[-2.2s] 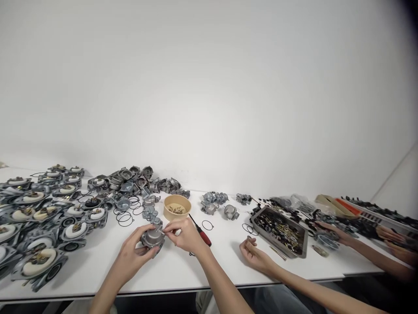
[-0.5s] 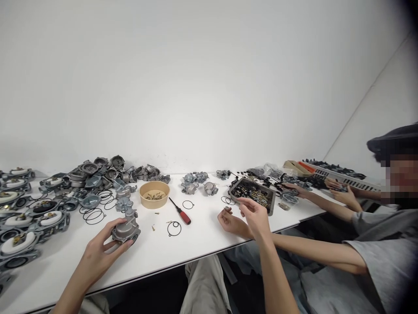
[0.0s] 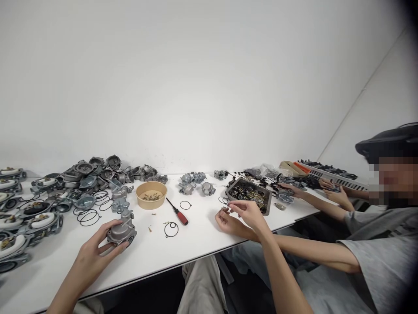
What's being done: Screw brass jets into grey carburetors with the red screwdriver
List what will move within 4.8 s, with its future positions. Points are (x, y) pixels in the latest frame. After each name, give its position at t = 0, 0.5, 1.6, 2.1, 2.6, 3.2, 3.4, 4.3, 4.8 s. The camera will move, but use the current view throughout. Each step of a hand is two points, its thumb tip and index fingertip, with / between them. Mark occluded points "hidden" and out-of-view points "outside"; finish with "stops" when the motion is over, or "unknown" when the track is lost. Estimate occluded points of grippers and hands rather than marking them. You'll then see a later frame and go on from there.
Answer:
right hand: (230, 205)/(227, 206) (225, 207)/(227, 209) (227, 206)/(227, 209) (231, 205)/(231, 209) (240, 205)/(241, 208) (180, 196)/(178, 197) (160, 194)/(156, 194) (165, 201)/(162, 197) (165, 200)/(163, 196)

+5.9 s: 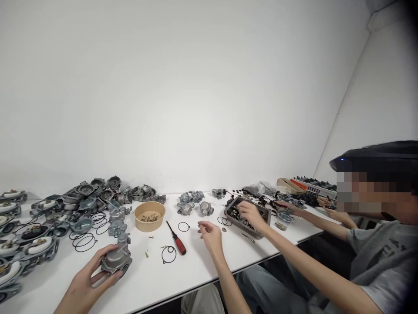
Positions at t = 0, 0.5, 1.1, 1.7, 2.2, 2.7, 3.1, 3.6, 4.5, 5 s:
grey carburetor: (116, 259) (114, 260) (110, 264) (111, 262) (109, 265) (107, 268) (108, 268) (111, 266) (103, 272) (103, 269)
small brass jet: (151, 237) (151, 237) (151, 237) (151, 237) (151, 237) (151, 237) (151, 239) (125, 247) hidden hidden
left hand: (120, 264)/(116, 246) (117, 268)/(117, 248) (114, 271)/(116, 249) (116, 271)/(116, 251) (115, 272)/(113, 254) (105, 271)/(110, 257) (112, 276)/(110, 259) (114, 279)/(112, 259) (110, 280)/(114, 254) (112, 272)/(116, 253)
right hand: (200, 223)/(198, 223) (220, 231)/(216, 234) (129, 246)/(124, 252) (130, 250)/(124, 256) (143, 235)/(143, 238) (165, 243)/(162, 252) (151, 240)/(146, 244) (124, 247)/(119, 255) (109, 266)/(100, 279) (112, 273)/(104, 279)

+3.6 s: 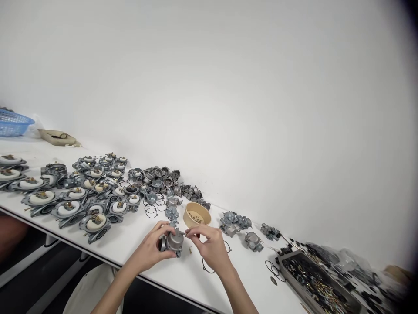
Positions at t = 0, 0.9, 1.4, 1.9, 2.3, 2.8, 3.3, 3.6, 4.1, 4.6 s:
grey carburetor: (173, 242) (167, 242) (168, 240) (175, 239) (178, 239) (179, 245) stops
red-handled screwdriver: (221, 250) (221, 250) (221, 250) (222, 251) (229, 251) (216, 259) (212, 262) stops
left hand: (174, 254)/(175, 236) (170, 251)/(176, 233) (173, 247)/(177, 233) (178, 245)/(179, 230) (182, 249)/(184, 231) (174, 254)/(187, 239) (177, 259)/(187, 240) (178, 260)/(187, 242) (178, 260)/(190, 236) (177, 257)/(191, 233)
right hand: (190, 234)/(185, 238) (175, 241)/(169, 247) (175, 248)/(170, 249) (224, 257)/(226, 249) (237, 255)/(235, 252) (225, 257)/(226, 261) (221, 263)/(221, 263) stops

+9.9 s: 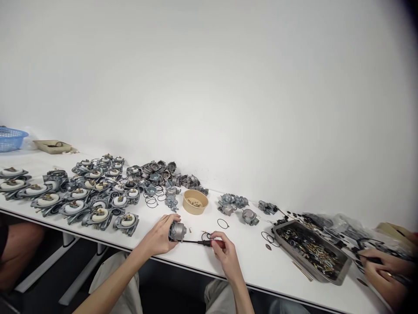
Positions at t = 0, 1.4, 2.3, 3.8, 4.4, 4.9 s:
red-handled screwdriver: (206, 243) (216, 238) (209, 236) stops
left hand: (174, 240)/(181, 223) (174, 238)/(182, 221) (177, 243)/(186, 226) (184, 256)/(184, 226) (184, 252)/(183, 228) (184, 250)/(184, 228)
right hand: (213, 240)/(213, 242) (224, 235)/(225, 243) (219, 237)/(216, 236) (221, 239)/(220, 236) (222, 239)/(220, 237) (222, 240)/(222, 240)

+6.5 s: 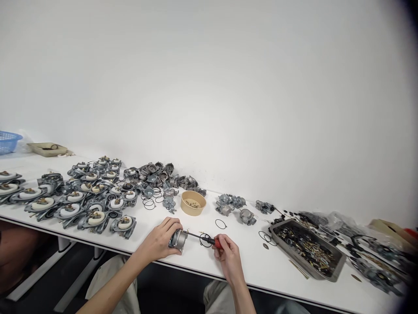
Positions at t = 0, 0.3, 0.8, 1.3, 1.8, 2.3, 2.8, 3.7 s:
right hand: (220, 235)/(216, 240) (217, 237)/(215, 240) (217, 235)/(214, 242) (213, 241)/(213, 239) (215, 238)/(214, 242) (215, 238)/(212, 243) (214, 240)/(212, 242) (216, 238)/(212, 229)

